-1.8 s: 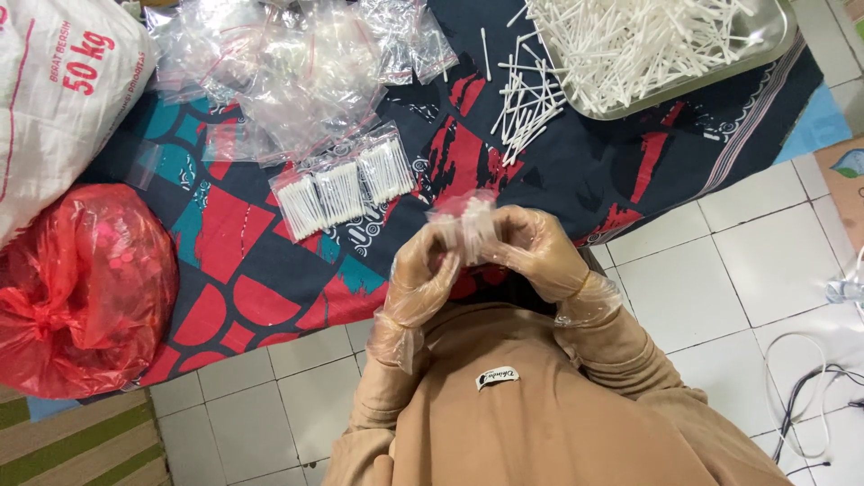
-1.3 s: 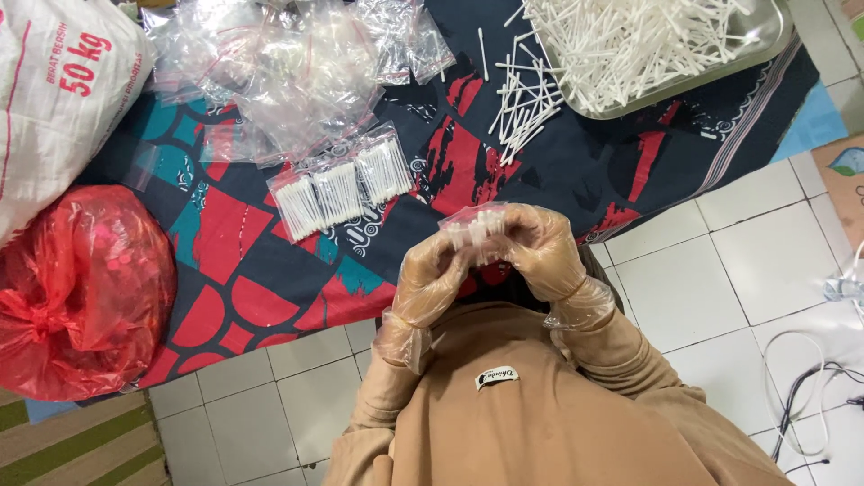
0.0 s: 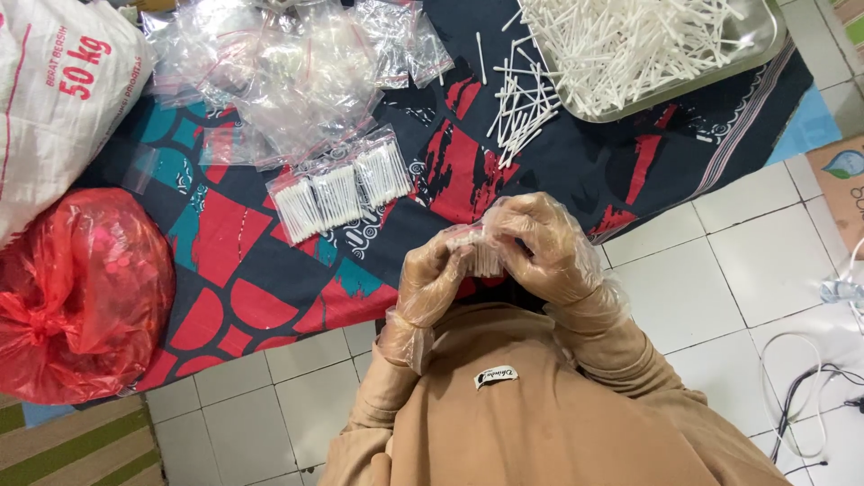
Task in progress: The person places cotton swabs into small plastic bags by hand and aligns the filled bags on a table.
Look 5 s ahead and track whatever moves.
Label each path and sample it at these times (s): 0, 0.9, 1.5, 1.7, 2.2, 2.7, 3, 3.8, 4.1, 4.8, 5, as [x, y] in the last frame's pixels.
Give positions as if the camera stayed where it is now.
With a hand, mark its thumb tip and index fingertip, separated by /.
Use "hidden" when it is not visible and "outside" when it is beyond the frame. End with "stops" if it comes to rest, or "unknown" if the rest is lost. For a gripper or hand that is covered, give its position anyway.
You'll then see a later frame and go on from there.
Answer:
small zip bag of cotton swabs: [478, 251] [475, 277] [471, 269] [482, 261] [485, 252] [482, 246] [483, 250] [482, 230] [476, 224] [430, 255] [379, 256]
left hand: [468, 242]/[478, 235] [469, 254]/[478, 252] [473, 249]/[482, 246] [479, 249]/[484, 239] [468, 250]/[469, 246] [469, 252]/[482, 226] [481, 241]/[491, 237] [484, 235]/[483, 232] [485, 234]/[481, 235] [433, 267]/[421, 257] [363, 276]/[361, 263]
right hand: [491, 235]/[488, 230] [472, 261]/[457, 251] [486, 259]/[483, 254] [497, 253]/[488, 242] [506, 241]/[511, 240] [494, 240]/[498, 248] [484, 234]/[493, 224] [483, 222]/[468, 222] [482, 218]/[465, 217] [434, 257]/[442, 234] [381, 263]/[383, 234]

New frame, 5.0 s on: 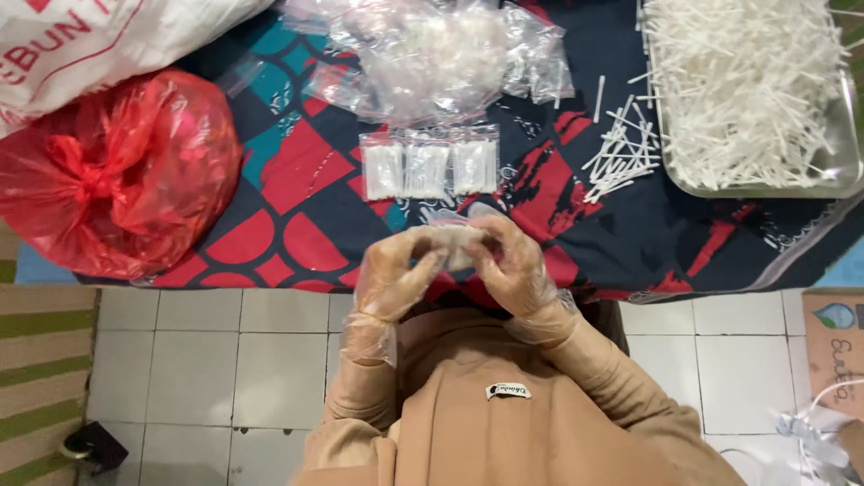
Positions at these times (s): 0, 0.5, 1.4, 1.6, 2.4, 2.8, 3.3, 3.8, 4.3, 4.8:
small zip bag of cotton swabs: [454, 242] [363, 241] [346, 235] [480, 85] stops
small pile of loose cotton swabs: [621, 154] [621, 154] [621, 154] [621, 154] [621, 154] [621, 154] [621, 154] [621, 154] [651, 61] [624, 125]
left hand: [442, 255]/[444, 243] [376, 250]/[357, 226] [383, 271]/[359, 236] [408, 268]/[373, 222] [437, 231]/[412, 186] [429, 211]/[408, 169] [461, 219]/[424, 165] [588, 172]/[577, 117] [645, 93]/[633, 44] [660, 68]/[659, 51]
right hand: [464, 247]/[473, 219] [389, 238]/[384, 196] [406, 248]/[404, 208] [430, 241]/[433, 178] [425, 231]/[416, 185] [421, 211]/[413, 169] [455, 216]/[450, 155] [568, 177]/[608, 108] [587, 172]/[629, 104] [585, 156]/[637, 100]

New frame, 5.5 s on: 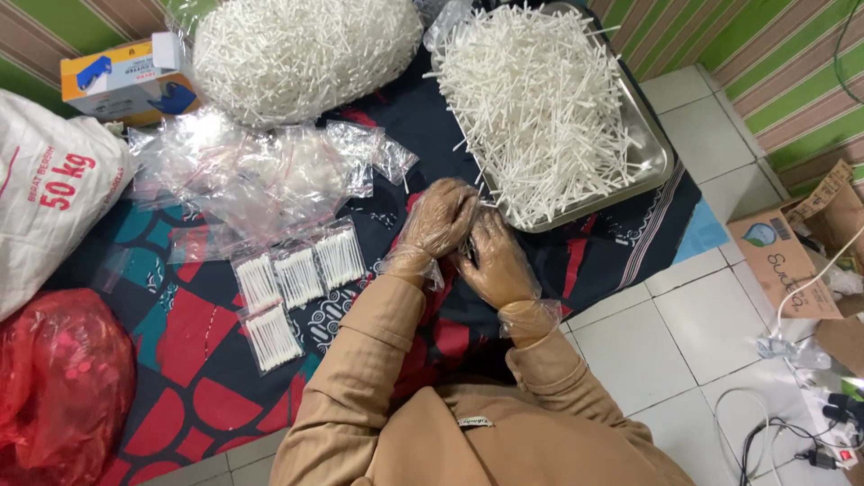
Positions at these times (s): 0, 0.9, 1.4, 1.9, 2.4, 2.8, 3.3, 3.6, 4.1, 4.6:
small pile of loose cotton swabs: [473, 227] [453, 226] [436, 234] stops
single white cotton swab: hidden hidden hidden [458, 276] [417, 289] [398, 299] hidden hidden hidden hidden
single white cotton swab: hidden hidden hidden hidden hidden [417, 275] [428, 270] [429, 273] [407, 306] hidden
left hand: [478, 201]/[480, 194] [449, 243]/[448, 242] [427, 253]/[429, 249] [444, 277]/[446, 273] [419, 306]/[420, 306] [407, 314]/[399, 327] [410, 289]/[401, 265] [410, 285]/[407, 261] [401, 307]/[398, 315] [406, 303]/[399, 313]
right hand: [459, 261]/[466, 213] [456, 264]/[456, 243] [441, 261]/[450, 237] [448, 275]/[450, 277] [423, 283]/[424, 279] [430, 287]/[435, 282] [443, 280]/[445, 277] [443, 276]/[439, 268] [427, 282]/[431, 274] [445, 284]/[451, 285]

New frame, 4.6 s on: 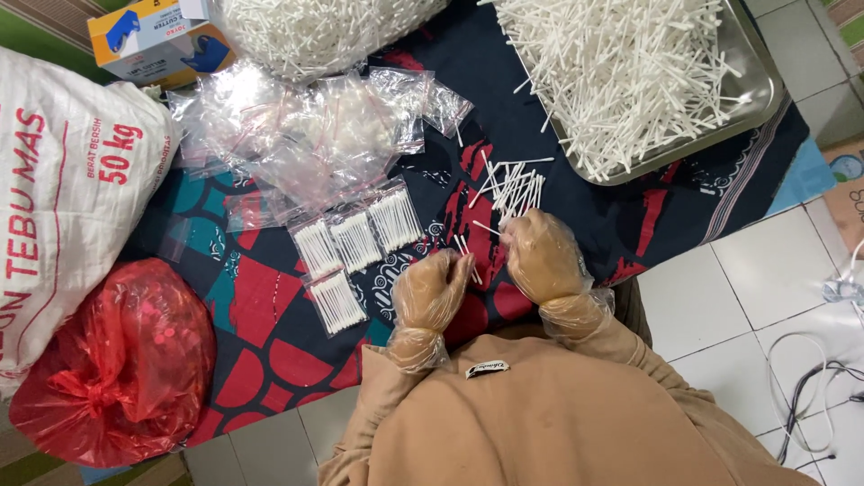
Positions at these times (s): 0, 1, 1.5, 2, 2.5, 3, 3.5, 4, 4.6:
left hand: [468, 259]/[460, 269] [476, 259]/[474, 263] [482, 263]/[471, 260] [500, 189]/[492, 183] [494, 185]/[489, 189] [498, 241]/[498, 239] [469, 232]/[465, 230] [482, 202]/[478, 201] [494, 237]/[486, 236]
right hand: [505, 237]/[512, 238] [487, 240]/[484, 234] [472, 239]/[476, 224] [513, 192]/[512, 163] [516, 183]/[518, 179] [504, 208]/[520, 200] [473, 240]/[464, 221] [515, 208]/[515, 190] [517, 209]/[517, 202]

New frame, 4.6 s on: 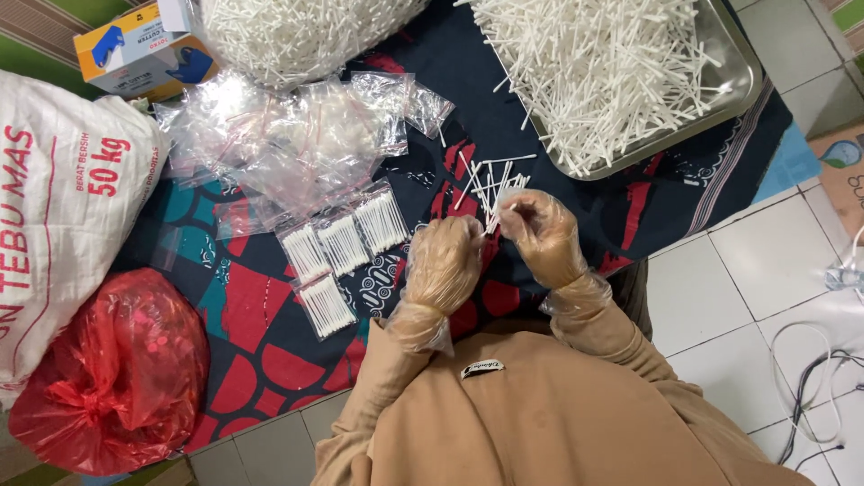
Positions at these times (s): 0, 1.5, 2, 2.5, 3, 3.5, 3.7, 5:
left hand: [481, 237]/[473, 237] [457, 210]/[442, 200] [458, 197]/[446, 204] [476, 265]/[470, 264] [471, 221]/[458, 216] [478, 186]/[474, 193] [463, 199]/[457, 205] [449, 244]/[448, 241]
right hand: [502, 209]/[502, 202] [481, 196]/[479, 183] [481, 188]/[484, 173] [455, 228]/[458, 223] [478, 207]/[478, 203] [502, 188]/[503, 166] [502, 197]/[502, 170] [461, 245]/[464, 246]

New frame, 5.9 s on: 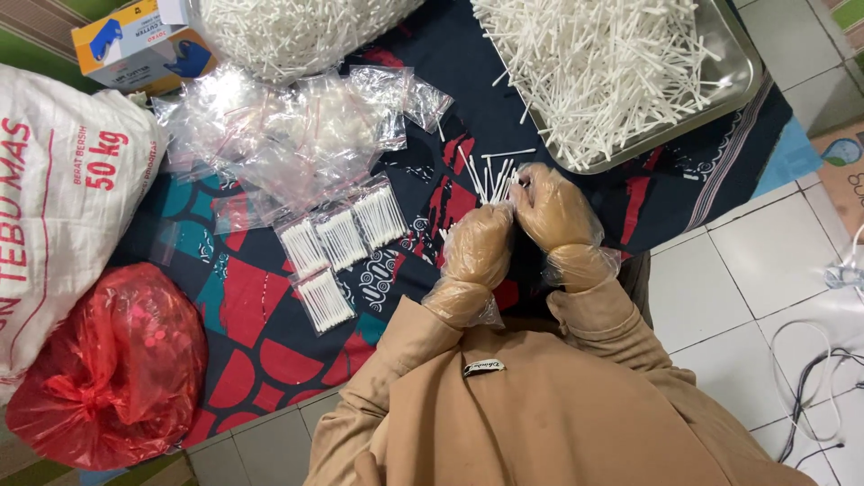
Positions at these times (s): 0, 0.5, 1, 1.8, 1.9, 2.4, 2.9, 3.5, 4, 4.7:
single white cotton swab: hidden hidden [498, 222] [468, 245] [477, 244] hidden hidden hidden hidden hidden
left hand: [500, 212]/[501, 226] [498, 207]/[500, 225] [498, 231]/[496, 229] [460, 248]/[457, 248] [469, 255]/[467, 257] [444, 252]/[441, 256] [450, 248]/[445, 252] [508, 239]/[506, 223] [500, 228]/[495, 213] [463, 260]/[458, 259]
right hand: [512, 185]/[524, 177] [512, 188]/[522, 181] [514, 198]/[521, 197] [476, 242]/[483, 233] [475, 247]/[481, 232] [467, 254]/[465, 239] [506, 218]/[511, 215] [522, 208]/[530, 210] [521, 207]/[518, 206] [472, 246]/[466, 231]

